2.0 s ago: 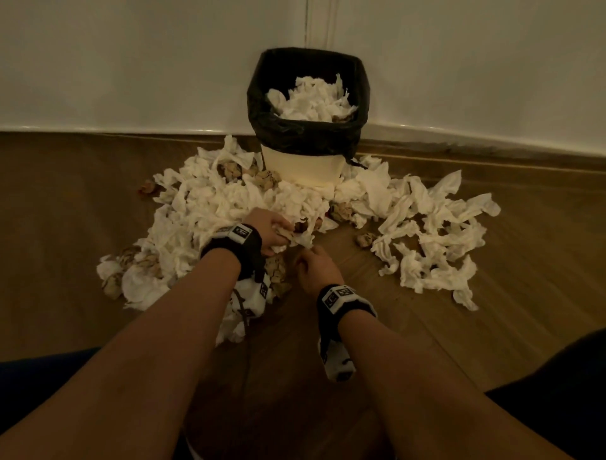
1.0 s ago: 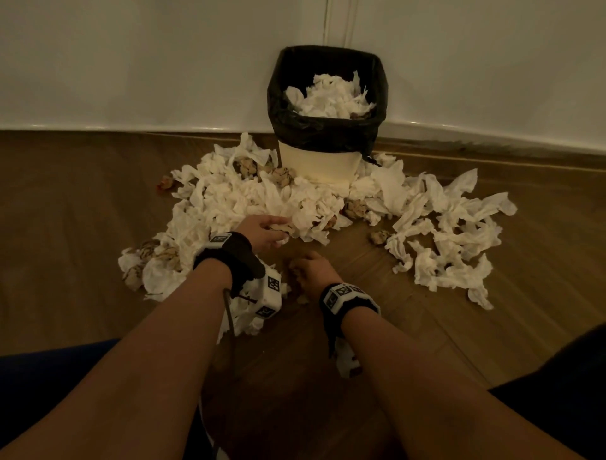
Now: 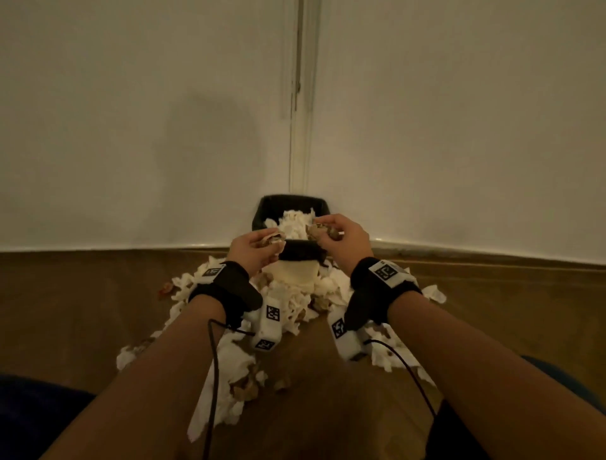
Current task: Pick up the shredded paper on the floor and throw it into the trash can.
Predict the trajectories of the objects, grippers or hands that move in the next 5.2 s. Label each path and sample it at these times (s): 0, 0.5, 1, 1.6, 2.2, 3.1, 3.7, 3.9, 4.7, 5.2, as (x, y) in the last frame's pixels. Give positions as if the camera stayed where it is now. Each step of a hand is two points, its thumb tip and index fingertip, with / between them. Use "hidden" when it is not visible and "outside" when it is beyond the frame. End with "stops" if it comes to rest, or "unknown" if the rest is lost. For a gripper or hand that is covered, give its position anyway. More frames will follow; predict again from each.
crumpled brown paper ball: (272, 240) (280, 193) (282, 218) (287, 215) stops
crumpled brown paper wad: (322, 231) (335, 211) (311, 221) (309, 227) stops
small brown paper scrap: (282, 384) (282, 384) (282, 384) (282, 384) (282, 384) (293, 343) (300, 317) (296, 277) hidden hidden
small brown paper ball: (339, 325) (339, 325) (339, 325) (339, 325) (339, 325) (334, 311) (330, 301) (328, 274) (314, 228) (306, 226)
left hand: (281, 245)/(278, 231) (290, 192)/(283, 193) (288, 215)/(285, 209) (285, 223)/(292, 224) (303, 309)/(308, 310) (298, 371)/(294, 367) (300, 323)/(305, 318) (297, 277)/(296, 266) (287, 216)/(286, 214) (297, 220)/(299, 216)
right hand: (316, 231)/(314, 222) (343, 208)/(341, 204) (312, 221)/(315, 219) (334, 231)/(327, 228) (338, 304)/(337, 305) (332, 335)/(331, 332) (328, 301)/(331, 295) (330, 271)/(330, 267) (317, 235)/(314, 226) (340, 240)/(330, 228)

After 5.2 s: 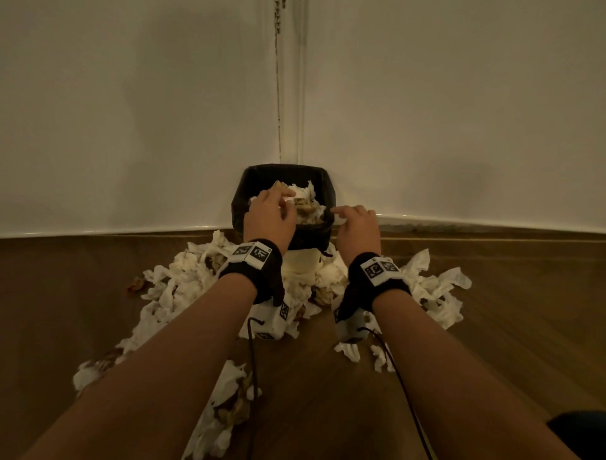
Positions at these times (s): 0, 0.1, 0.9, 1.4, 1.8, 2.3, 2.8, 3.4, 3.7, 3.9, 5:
small white tissue scrap: hidden hidden hidden (360, 356) (358, 349) (341, 338) (338, 312) (337, 221) hidden hidden (274, 183)
crumpled white tissue piece: hidden hidden hidden (404, 340) (399, 345) (416, 337) (387, 337) (412, 228) (426, 190) (406, 179) (335, 202)
left hand: (289, 199)/(292, 193) (304, 208)/(307, 210) (352, 349)/(374, 327) (354, 353)/(355, 339) (354, 351)/(359, 340) (335, 333)/(340, 323) (323, 322)/(328, 293) (332, 219)/(333, 191) (291, 109)/(321, 104) (294, 81)/(304, 133) (262, 186)/(271, 167)
right hand: (347, 222)/(333, 207) (364, 226)/(352, 216) (403, 334)/(399, 324) (395, 369)/(385, 347) (401, 352)/(395, 349) (406, 334)/(406, 338) (388, 330)/(387, 339) (412, 223)/(405, 191) (439, 179)/(419, 157) (432, 120)/(404, 144) (341, 203)/(335, 194)

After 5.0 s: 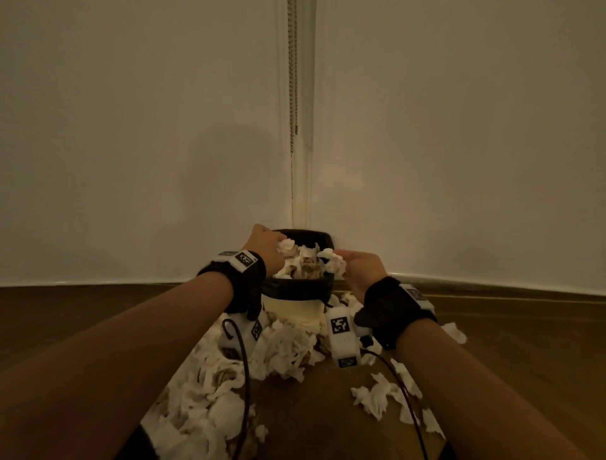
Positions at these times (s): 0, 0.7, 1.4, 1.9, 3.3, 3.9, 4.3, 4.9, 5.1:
small white tissue scrap: (287, 248) (280, 263) hidden hidden hidden hidden hidden hidden hidden
crumpled white tissue piece: (332, 263) (294, 268) hidden hidden hidden hidden hidden hidden hidden
large white tissue piece: hidden hidden hidden (238, 420) (238, 423) (243, 382) (255, 349) (268, 296) (267, 295)
torn brown paper scrap: hidden hidden hidden (247, 445) (260, 420) (272, 387) (284, 335) (302, 302) (303, 283)
left hand: (278, 250)/(285, 237) (275, 276)/(273, 264) (288, 268)/(280, 275) (233, 385)/(248, 383) (243, 418)/(229, 412) (234, 372)/(231, 364) (224, 339)/(226, 331) (265, 307)/(267, 298) (262, 300)/(270, 290)
right hand: (336, 264)/(332, 256) (304, 263)/(297, 263) (300, 278)/(297, 274) (267, 394)/(269, 391) (266, 419)/(271, 414) (277, 378)/(267, 359) (290, 321)/(280, 320) (306, 293)/(291, 280) (312, 276)/(298, 259)

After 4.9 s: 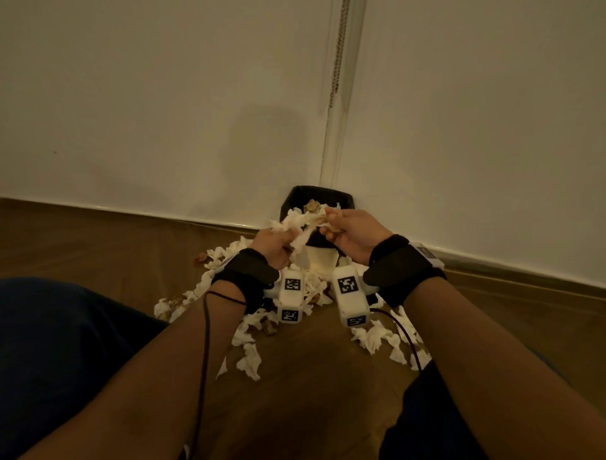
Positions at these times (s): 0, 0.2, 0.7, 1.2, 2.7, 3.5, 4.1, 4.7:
large white tissue piece: (298, 224) (299, 222) (286, 223) (289, 226) (319, 216) (310, 219) stops
torn brown paper scrap: (329, 220) (332, 203) (345, 196) (359, 198) (329, 217) hidden hidden hidden
left hand: (295, 232)/(296, 229) (294, 225)/(300, 222) (300, 231)/(294, 212) (286, 222)/(291, 215) (317, 218)/(317, 213) (290, 231)/(293, 226) (286, 289)/(290, 265) (272, 290)/(275, 274)
right hand: (331, 220)/(320, 210) (339, 205)/(328, 192) (333, 205)/(328, 196) (345, 198)/(333, 198) (335, 222)/(339, 214) (314, 218)/(320, 222) (300, 297)/(298, 273) (308, 279)/(304, 275)

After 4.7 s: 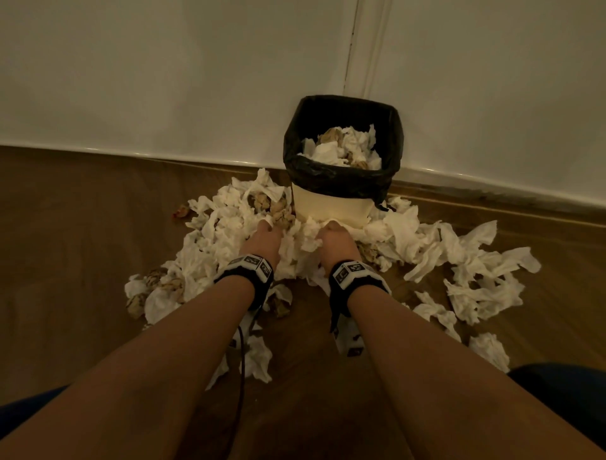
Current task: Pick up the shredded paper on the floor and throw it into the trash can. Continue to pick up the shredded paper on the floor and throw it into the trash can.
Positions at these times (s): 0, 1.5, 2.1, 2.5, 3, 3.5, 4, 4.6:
white tissue wad: (285, 245) (290, 242) (290, 203) (316, 138) (380, 67) (391, 77) (318, 122) (317, 133)
white tissue wad: (313, 242) (335, 251) (366, 208) (479, 87) outside outside (471, 109) (393, 116)
left hand: (274, 257)/(277, 232) (277, 239)/(279, 226) (268, 183)/(287, 177) (314, 109)/(315, 90) (443, 28)/(422, 69) (429, 27)/(464, 105) (328, 120)/(330, 103) (323, 132)/(320, 125)
right hand: (324, 241)/(318, 233) (340, 222)/(332, 235) (361, 164)/(359, 193) (464, 103)/(493, 27) outside outside (578, 67)/(549, 19) (387, 124)/(408, 106)

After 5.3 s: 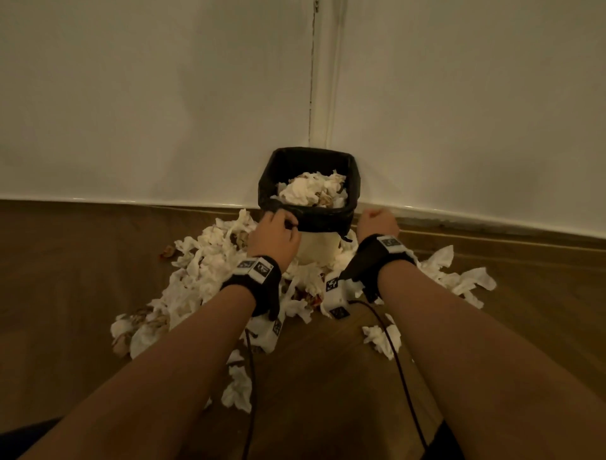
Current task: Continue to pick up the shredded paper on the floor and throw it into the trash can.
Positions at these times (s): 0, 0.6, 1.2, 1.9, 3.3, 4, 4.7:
torn white tissue piece: hidden (299, 282) (294, 269) (289, 155) (300, 187) stops
torn white tissue piece: hidden (316, 284) (319, 279) (335, 168) (334, 185) stops
reddish-brown paper scrap: hidden (306, 297) (306, 297) (306, 297) (306, 297) (301, 297) (329, 282)
left hand: (295, 226)/(295, 223) (299, 324)/(301, 305) (291, 277)/(288, 257) (292, 159)/(288, 154) (311, 269)/(304, 275) (292, 316)/(289, 316) (284, 302)/(280, 289)
right hand: (371, 209)/(368, 215) (324, 303)/(326, 301) (322, 274)/(322, 266) (335, 164)/(338, 160) (347, 242)/(346, 247) (308, 307)/(311, 298) (327, 283)/(325, 273)

